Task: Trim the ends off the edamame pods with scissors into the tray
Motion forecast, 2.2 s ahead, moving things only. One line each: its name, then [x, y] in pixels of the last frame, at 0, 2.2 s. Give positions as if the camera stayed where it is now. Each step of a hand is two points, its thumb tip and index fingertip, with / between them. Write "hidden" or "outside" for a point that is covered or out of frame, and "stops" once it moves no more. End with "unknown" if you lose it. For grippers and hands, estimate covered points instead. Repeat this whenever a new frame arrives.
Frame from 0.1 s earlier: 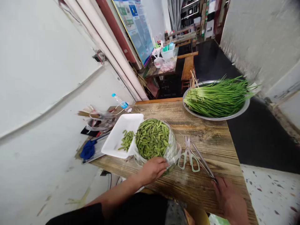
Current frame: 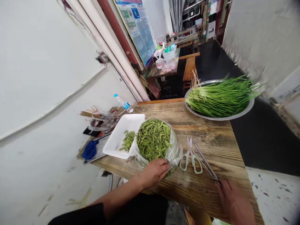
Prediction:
white plastic tray: [125, 135] [116, 139]
bunch of metal skewers: [208, 165] [198, 190]
left hand: [167, 172]/[172, 169] [135, 130]/[135, 122]
right hand: [218, 184]/[217, 183] [170, 160]/[179, 148]

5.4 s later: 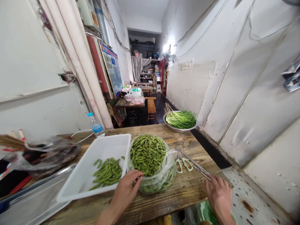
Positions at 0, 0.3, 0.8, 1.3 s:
bunch of metal skewers: [199, 168] [194, 163] [191, 163] [195, 167]
left hand: [141, 177]/[144, 175] [144, 185]/[147, 181] [134, 184]/[139, 181] [151, 163]/[154, 162]
right hand: [206, 181]/[206, 178] [202, 171]/[203, 169] [200, 169]/[200, 173] [192, 167]/[193, 169]

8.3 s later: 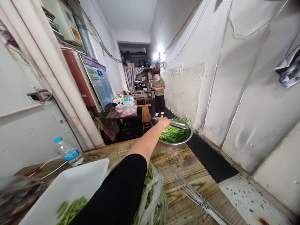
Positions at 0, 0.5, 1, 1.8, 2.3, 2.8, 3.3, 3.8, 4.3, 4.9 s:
edamame pod: hidden hidden hidden outside outside [110, 217] [109, 218] outside hidden hidden
left hand: [167, 123]/[169, 125] [141, 160]/[142, 163] [144, 171]/[145, 172] outside/[126, 224] outside [109, 211]/[111, 210] [109, 220]/[110, 212] outside/[114, 223] [91, 208]/[97, 195] [124, 208]/[128, 206]

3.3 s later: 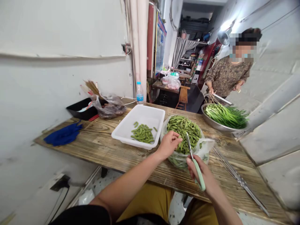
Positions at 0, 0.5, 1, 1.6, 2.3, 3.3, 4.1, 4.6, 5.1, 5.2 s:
green-handled scissors: [194, 161] [190, 160] [200, 166] [195, 166] [193, 166] stops
edamame pod: hidden hidden hidden [187, 142] [179, 148] hidden hidden hidden hidden hidden
edamame pod: hidden hidden hidden hidden hidden hidden [185, 150] [181, 145] [183, 148] [173, 138]
left hand: [182, 139]/[180, 137] [182, 144]/[182, 144] [166, 130]/[168, 125] [187, 142]/[187, 142] [184, 142]/[183, 143] [169, 133]/[171, 133] [184, 149]/[184, 152] [183, 143]/[182, 143] [181, 144]/[181, 145] [172, 138]/[173, 137]
right hand: [186, 160]/[187, 161] [182, 159]/[183, 161] [201, 160]/[192, 161] [190, 159]/[188, 164] [191, 159]/[185, 163] [192, 161]/[184, 163] [183, 164]/[184, 167] [189, 161]/[182, 164] [184, 163]/[184, 168] [187, 162]/[185, 167]

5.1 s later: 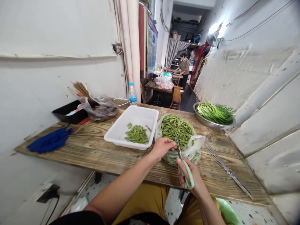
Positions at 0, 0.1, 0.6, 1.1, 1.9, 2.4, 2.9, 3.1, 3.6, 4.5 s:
edamame pod: [176, 146] [166, 136] hidden hidden hidden hidden hidden hidden hidden hidden
left hand: [175, 142]/[174, 143] [165, 136]/[167, 135] [168, 140]/[169, 142] [175, 142]/[176, 142] [173, 142]/[172, 141] [176, 143]/[174, 150] [158, 132]/[158, 129] [163, 133]/[163, 132] [174, 140]/[175, 143] [173, 138]/[171, 137]
right hand: [177, 159]/[177, 164] [179, 158]/[178, 163] [184, 153]/[178, 158] [177, 156]/[177, 163] [177, 160]/[177, 162] [176, 160]/[176, 161] [179, 158]/[178, 163] [185, 155]/[178, 159] [181, 156]/[178, 162] [182, 157]/[176, 161]

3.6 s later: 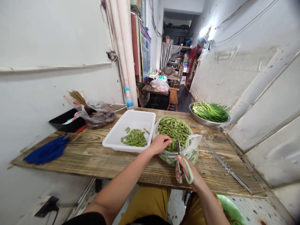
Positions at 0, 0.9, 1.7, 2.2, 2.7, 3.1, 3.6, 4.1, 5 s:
edamame pod: hidden hidden hidden hidden [168, 141] [173, 146] [171, 143] [172, 145] hidden
left hand: [171, 141]/[172, 144] [170, 138]/[168, 138] [155, 134]/[156, 130] [168, 136]/[168, 138] [169, 139]/[171, 138] [173, 143]/[174, 144] [173, 140]/[173, 142] [173, 143]/[170, 150] [172, 140]/[173, 142]
right hand: [178, 156]/[176, 161] [179, 156]/[175, 161] [179, 154]/[174, 159] [182, 155]/[177, 160] [178, 154]/[176, 161] [177, 153]/[176, 160] [176, 157]/[175, 162] [175, 160]/[175, 162] [185, 155]/[179, 160]

